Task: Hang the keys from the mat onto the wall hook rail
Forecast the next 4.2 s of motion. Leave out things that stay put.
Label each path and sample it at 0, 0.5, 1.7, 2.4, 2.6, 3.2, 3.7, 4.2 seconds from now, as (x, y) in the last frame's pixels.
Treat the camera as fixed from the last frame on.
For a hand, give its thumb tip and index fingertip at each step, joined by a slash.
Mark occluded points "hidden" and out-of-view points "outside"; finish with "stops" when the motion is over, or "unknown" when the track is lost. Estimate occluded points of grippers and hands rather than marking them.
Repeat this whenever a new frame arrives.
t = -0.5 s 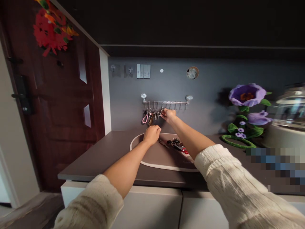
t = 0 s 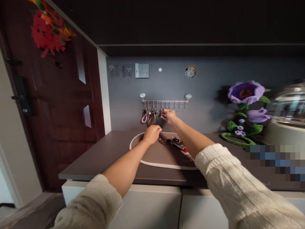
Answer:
black-headed key: hidden hidden (169, 141) (166, 136) (165, 135) (166, 134) (168, 134) (170, 125)
left hand: (161, 129)/(162, 131) (165, 134)/(166, 135) (166, 140)/(165, 142) (162, 131)/(163, 133) stops
right hand: (164, 111)/(163, 111) (167, 114)/(167, 113) (173, 135)/(172, 136) (168, 136)/(167, 135) (168, 134)/(167, 133) (167, 131)/(168, 132) (168, 131)/(170, 132) (171, 121)/(172, 123)

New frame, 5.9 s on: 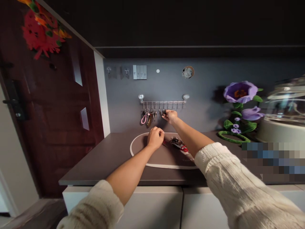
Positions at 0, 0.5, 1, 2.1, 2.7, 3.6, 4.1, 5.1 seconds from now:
keys with red strap and white charm: (183, 149) (183, 149) (183, 149) (183, 149) (183, 148) (175, 143) (173, 138) (173, 134)
left hand: (162, 132)/(164, 134) (162, 133)/(163, 135) (164, 135)/(164, 137) (180, 148)/(179, 148) (176, 143)/(176, 145) (168, 133)/(169, 134) (169, 132)/(169, 131) (160, 127)/(160, 126)
right hand: (165, 111)/(166, 111) (166, 114)/(167, 112) (168, 117)/(169, 115) (182, 135)/(178, 133) (181, 135)/(177, 133) (173, 139)/(174, 139) (173, 143)/(171, 142) (177, 136)/(176, 135)

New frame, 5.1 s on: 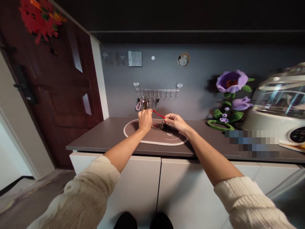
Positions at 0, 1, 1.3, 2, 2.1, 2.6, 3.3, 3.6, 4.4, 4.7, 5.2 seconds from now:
keys with red strap and white charm: (161, 117) (162, 110) (161, 107) (161, 103) stops
key bunch with brown leather strap: (169, 128) (169, 128) (169, 128) (169, 128) (169, 128) (169, 128) (169, 128) (169, 128) (164, 127) (163, 124) (163, 120)
left hand: (151, 112)/(152, 111) (158, 118)/(160, 119) (157, 116)/(158, 116) (156, 115)/(157, 115) (156, 115)/(157, 115) (155, 115)/(157, 115) (154, 116)/(155, 116) (157, 119)/(158, 120) (157, 121)/(158, 122) (159, 121)/(160, 122) (161, 120)/(160, 121)
right hand: (164, 119)/(165, 119) (164, 103)/(165, 103) (162, 99)/(164, 100) unknown

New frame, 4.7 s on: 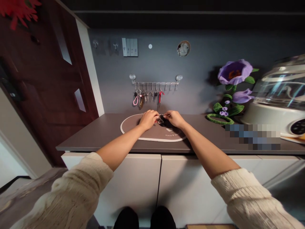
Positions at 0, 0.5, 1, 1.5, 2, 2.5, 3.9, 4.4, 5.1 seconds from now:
key bunch with brown leather strap: (162, 120) (163, 116) (164, 116) (162, 115) (161, 117) (161, 116) (169, 98) (165, 98) (166, 99)
left hand: (158, 117)/(159, 117) (161, 115)/(159, 116) (158, 110)/(158, 112) (154, 108)/(157, 110) (155, 107)/(156, 109) (156, 107)/(157, 108) (161, 109)/(160, 112) (157, 108)/(157, 111) (157, 107)/(156, 111)
right hand: (164, 116)/(163, 117) (164, 111)/(163, 112) (164, 109)/(165, 110) (164, 112)/(163, 113) (163, 114)/(161, 113) (162, 110)/(162, 109) (171, 91)/(171, 92) (169, 90)/(169, 90) (168, 94)/(169, 94)

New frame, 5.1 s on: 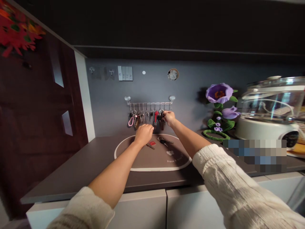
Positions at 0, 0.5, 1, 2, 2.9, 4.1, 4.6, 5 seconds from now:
black and silver keys on a ring: (164, 142) (164, 142) (164, 142) (160, 138) (163, 129) (168, 115) stops
left hand: (153, 128)/(152, 131) (153, 128)/(153, 131) (153, 132)/(153, 133) (154, 135)/(155, 136) (155, 133)/(156, 134) (157, 133)/(158, 135) (155, 132)/(157, 134) (153, 131)/(154, 133)
right hand: (163, 113)/(163, 113) (164, 115)/(165, 115) (161, 131)/(162, 131) (160, 136)/(161, 136) (164, 125)/(165, 127) (168, 107)/(168, 108) (167, 111)/(167, 111) (168, 112)/(167, 112)

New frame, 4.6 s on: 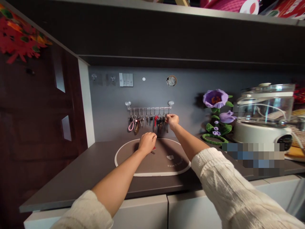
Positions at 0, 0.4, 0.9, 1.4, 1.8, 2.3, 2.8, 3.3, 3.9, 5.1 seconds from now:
keys with red tag: (153, 149) (153, 149) (153, 149) (153, 149) (150, 148) (149, 143) (150, 140) (153, 137) (171, 122) (171, 122)
left hand: (155, 137)/(157, 139) (153, 135)/(154, 137) (143, 135)/(145, 135) (145, 144)/(148, 143) (145, 143)/(147, 143) (146, 136)/(149, 137) (147, 134)/(149, 134) (149, 134)/(150, 132) (151, 139)/(152, 139) (149, 140)/(150, 137)
right hand: (167, 115)/(166, 115) (167, 117)/(167, 117) (159, 126)/(159, 126) (157, 143)/(156, 144) (155, 142)/(154, 143) (152, 139)/(151, 139) (150, 136)/(151, 136) (153, 133)/(155, 134) (170, 117)/(171, 119) (173, 120)/(173, 121)

